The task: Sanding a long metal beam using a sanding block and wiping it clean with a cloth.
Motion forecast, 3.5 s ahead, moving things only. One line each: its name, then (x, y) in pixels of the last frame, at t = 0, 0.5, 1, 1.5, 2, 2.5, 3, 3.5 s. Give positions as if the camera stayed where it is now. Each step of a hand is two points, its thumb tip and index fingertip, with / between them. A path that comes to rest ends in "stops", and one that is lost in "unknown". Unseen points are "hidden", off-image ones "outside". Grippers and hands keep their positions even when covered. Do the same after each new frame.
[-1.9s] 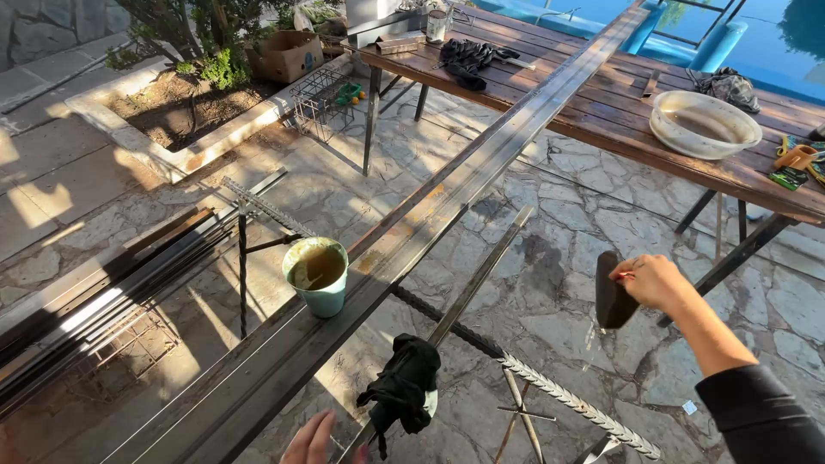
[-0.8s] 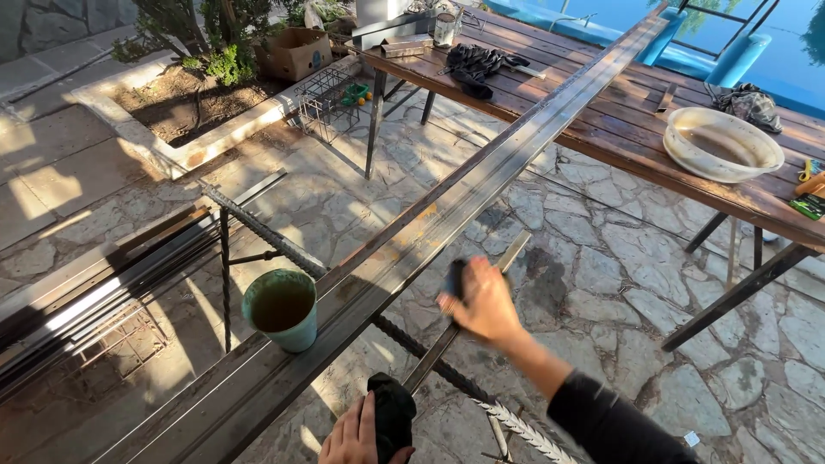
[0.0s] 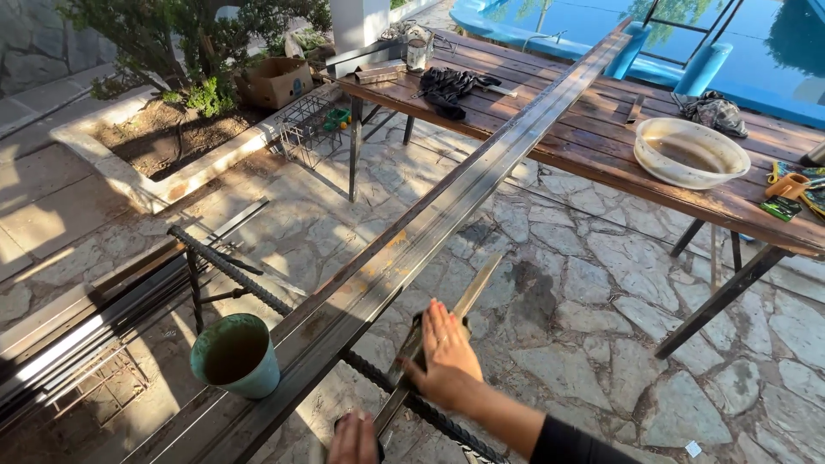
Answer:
dark sandpaper sheet: (415, 342) (489, 261) (503, 271) (424, 327) (479, 262) (476, 291) (488, 286) (465, 282)
dark green cloth: (374, 446) (371, 455) (371, 455) (356, 450) (359, 444) (359, 451) stops
left hand: (397, 452)/(370, 416) (606, 419)/(627, 384) outside/(665, 438) (331, 453)/(319, 436) (344, 443)/(327, 425) outside/(327, 438) outside/(327, 436) outside/(328, 435)
right hand: (394, 358)/(425, 312) (457, 267)/(488, 247) (449, 284)/(473, 256) (405, 338)/(437, 291) (458, 274)/(494, 242) (433, 281)/(463, 278) (438, 289)/(470, 263) (436, 289)/(475, 267)

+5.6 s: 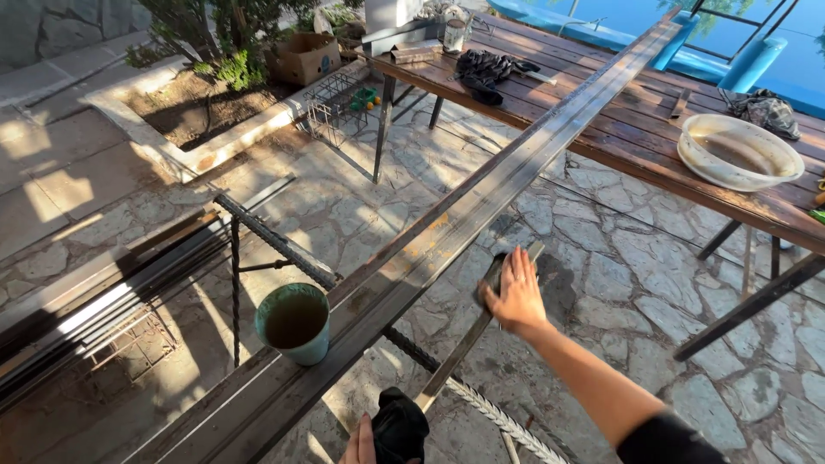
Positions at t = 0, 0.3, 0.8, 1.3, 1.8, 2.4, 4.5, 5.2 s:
dark sandpaper sheet: (494, 280) (486, 312) (448, 354) (449, 341) (457, 335) (533, 231) outside (626, 460)
dark green cloth: (398, 425) (395, 425) (399, 425) (400, 425) (400, 426) (390, 436) (636, 306) outside
narrow metal beam: (456, 356) (456, 356) (456, 356) (456, 356) (456, 356) (456, 356) (456, 356) outside
left hand: (413, 435)/(366, 415) (414, 452)/(362, 410) (416, 451)/(365, 407) (420, 453)/(367, 407) (421, 452)/(367, 408) (407, 459)/(357, 419) (552, 302)/(546, 272) outside
right hand: (479, 279)/(511, 251) (444, 305)/(480, 280) (413, 367)/(442, 328) (427, 352)/(462, 316) (439, 344)/(474, 310) (530, 238)/(551, 225) outside (632, 443)/(630, 423)

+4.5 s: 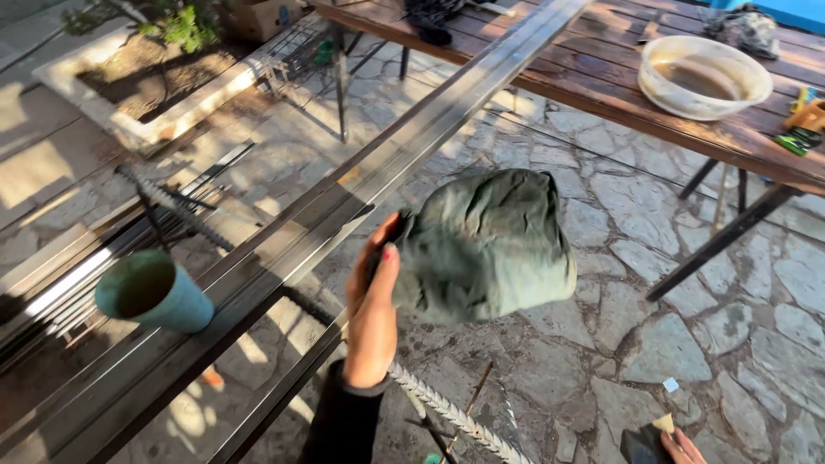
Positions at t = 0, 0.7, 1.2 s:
dark sandpaper sheet: (647, 442) (539, 397) (563, 412)
dark green cloth: (483, 245) outside outside
narrow metal beam: (297, 376) (217, 461) outside
left hand: (391, 246)/(393, 215) outside outside
right hand: (675, 457)/(666, 424) (543, 382)/(546, 363) (563, 395)/(580, 377)

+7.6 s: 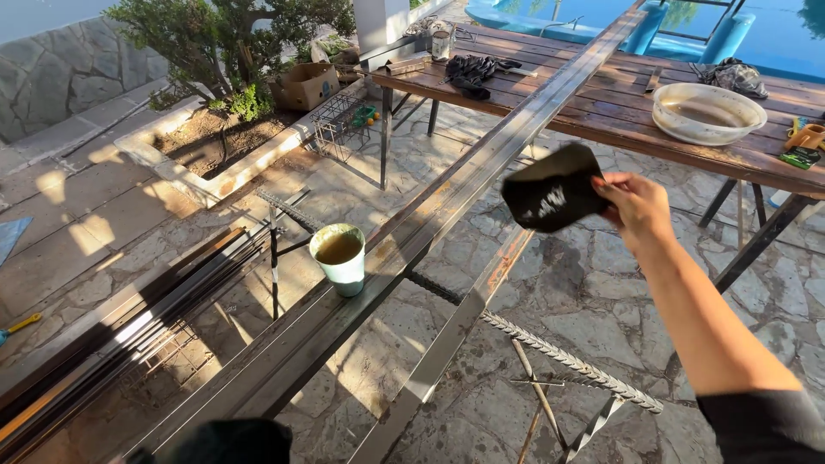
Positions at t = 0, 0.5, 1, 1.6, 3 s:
dark sandpaper sheet: (554, 188) (647, 299) (642, 299) (644, 306) (560, 271)
dark green cloth: hidden (232, 428) (226, 438) (213, 451) (213, 451)
narrow metal beam: (446, 344) (446, 344) (446, 344) (446, 344) (433, 331)
right hand: (595, 181)/(602, 180) (694, 308)/(699, 304) (687, 306)/(694, 304) (686, 311)/(694, 311) (578, 276)/(570, 263)

